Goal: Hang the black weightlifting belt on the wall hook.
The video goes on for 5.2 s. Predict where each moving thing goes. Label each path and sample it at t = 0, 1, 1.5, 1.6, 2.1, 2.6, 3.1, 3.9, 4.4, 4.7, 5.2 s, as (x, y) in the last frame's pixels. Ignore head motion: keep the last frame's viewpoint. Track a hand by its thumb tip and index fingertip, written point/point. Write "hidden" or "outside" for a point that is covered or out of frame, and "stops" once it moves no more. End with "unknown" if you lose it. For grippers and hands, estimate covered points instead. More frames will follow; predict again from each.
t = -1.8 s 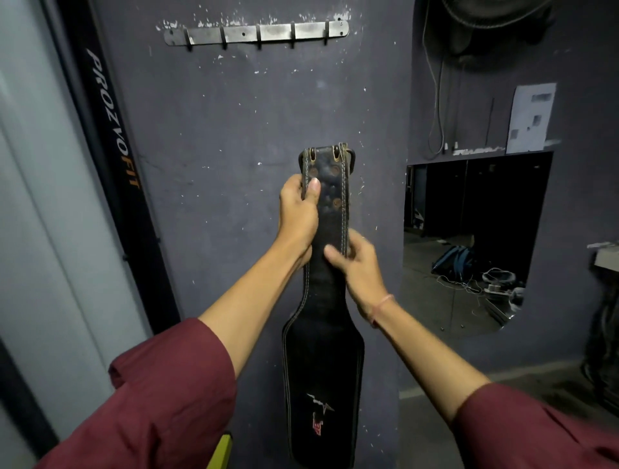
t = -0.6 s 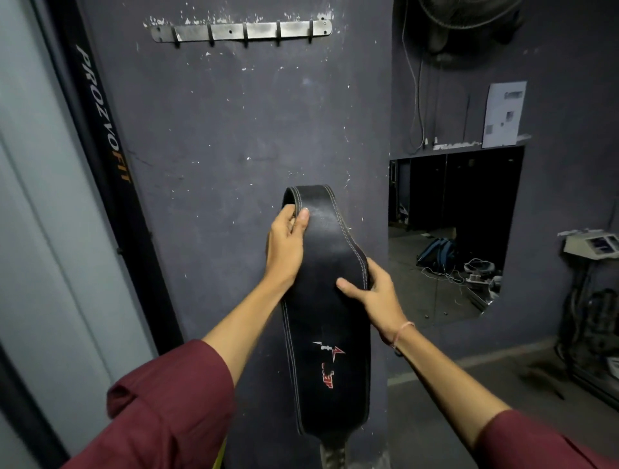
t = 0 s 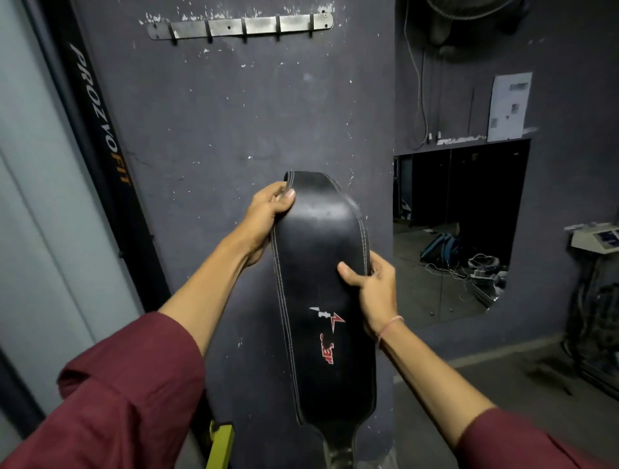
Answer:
black leather weightlifting belt with red and white logo: (327, 324) (339, 290) (330, 277) (331, 276) (327, 262) (335, 243) (345, 259) (337, 265) (332, 301) (349, 330) (340, 366)
left hand: (295, 192)/(302, 200) (328, 238)/(318, 246) (310, 228)/(306, 231) (312, 227)/(307, 233) (308, 210)/(303, 208) (337, 285)/(312, 269) (325, 247)/(320, 268) (320, 237)/(312, 220) (300, 210)/(296, 221) (318, 239)/(306, 210) (326, 243)/(323, 224)
right hand: (337, 269)/(339, 256) (350, 311)/(357, 290) (340, 313)/(347, 282) (341, 335)/(351, 294) (333, 293)/(339, 264) (338, 256)/(347, 230) (348, 272)/(357, 242) (352, 334)/(351, 315) (333, 269)/(335, 230) (344, 248)/(345, 231) (352, 300)/(351, 268)

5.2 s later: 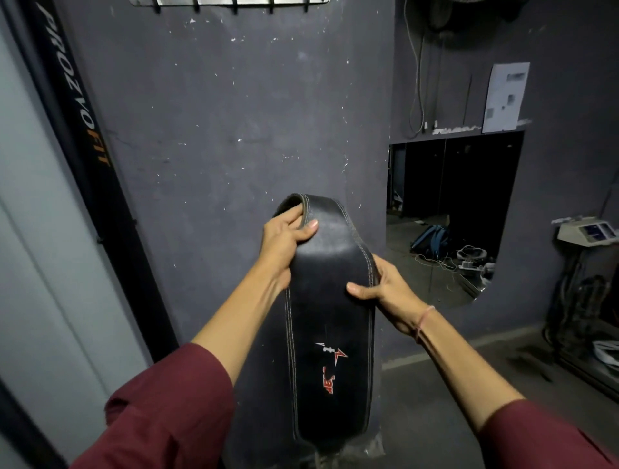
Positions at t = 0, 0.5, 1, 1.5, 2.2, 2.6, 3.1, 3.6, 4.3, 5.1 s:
black leather weightlifting belt with red and white logo: (331, 358) (319, 370) (345, 385) (343, 388) (328, 379) (351, 381) (351, 413) (333, 418) (320, 400) (319, 275)
left hand: (318, 231)/(315, 211) (323, 233)/(327, 236) (284, 166)/(300, 178) (322, 166)/(331, 177) (326, 243)/(320, 241) (331, 242)/(324, 233) (323, 155)/(330, 185) (307, 165)/(314, 174) (269, 160)/(285, 171) (275, 68)/(284, 89)
right hand: (345, 290)/(344, 257) (332, 221)/(334, 206) (321, 254)/(317, 236) (347, 267)/(342, 258) (338, 196)/(333, 197) (344, 195)/(338, 193) (349, 235)/(342, 231) (335, 217)/(328, 210) (317, 162)/(306, 171) (317, 78)/(305, 79)

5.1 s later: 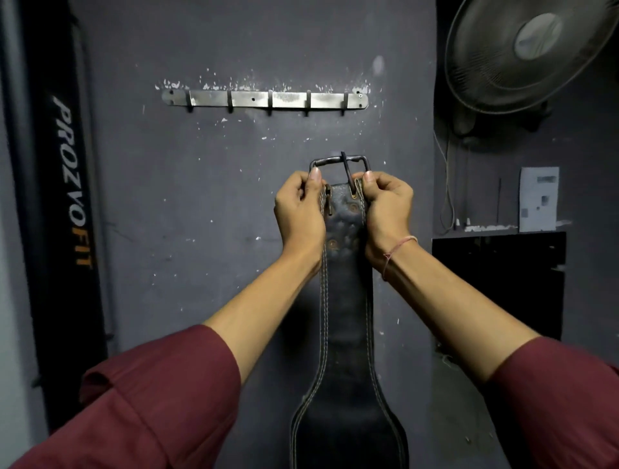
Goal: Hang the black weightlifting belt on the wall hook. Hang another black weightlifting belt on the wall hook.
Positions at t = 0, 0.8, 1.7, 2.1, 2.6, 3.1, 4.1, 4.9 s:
black leather weightlifting belt with red and white logo: (348, 430) (360, 245) (367, 275) hidden hidden hidden hidden hidden
left hand: (312, 171)/(321, 195) (330, 97)/(330, 111) (334, 192)/(326, 187) (323, 322)/(318, 318) outside outside outside outside
right hand: (362, 182)/(350, 184) (356, 103)/(357, 113) (348, 202)/(355, 187) (331, 327)/(336, 315) outside outside outside outside

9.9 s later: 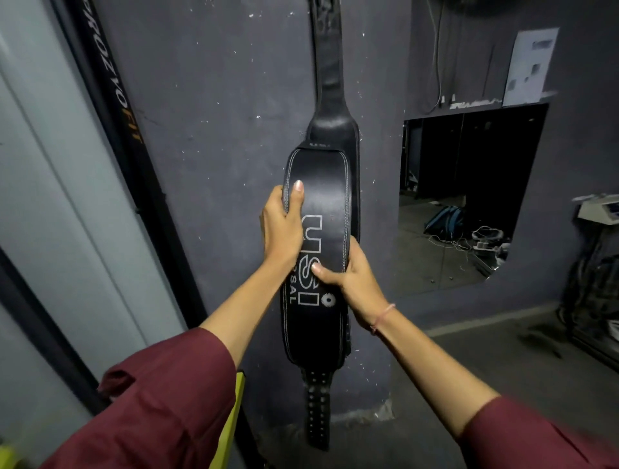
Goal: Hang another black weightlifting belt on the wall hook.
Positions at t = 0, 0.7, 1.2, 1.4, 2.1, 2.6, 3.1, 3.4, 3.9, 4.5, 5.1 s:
black USI Universal weightlifting belt: (316, 256) (327, 237) (359, 237) (363, 237) (341, 260) (331, 288) (332, 294) (341, 320) (322, 343) (329, 332) (349, 376)
left hand: (298, 183)/(297, 209) (337, 316)/(314, 286) (361, 309)/(352, 291) (365, 314)/(356, 295) (315, 160)/(331, 178) (307, 186)/(304, 178) (296, 182)/(319, 204) (289, 174)/(307, 172) (302, 124)/(316, 139) (320, 151)/(323, 159) (351, 249)/(346, 250)
right hand: (312, 265)/(324, 236) (336, 182)/(346, 166) (377, 181)/(384, 162) (379, 182)/(384, 163) (345, 206)/(351, 184) (329, 240)/(331, 227) (321, 219)/(326, 191) (322, 254)/(322, 229) (320, 270)/(312, 264) (338, 188)/(328, 187) (346, 145)/(338, 152)

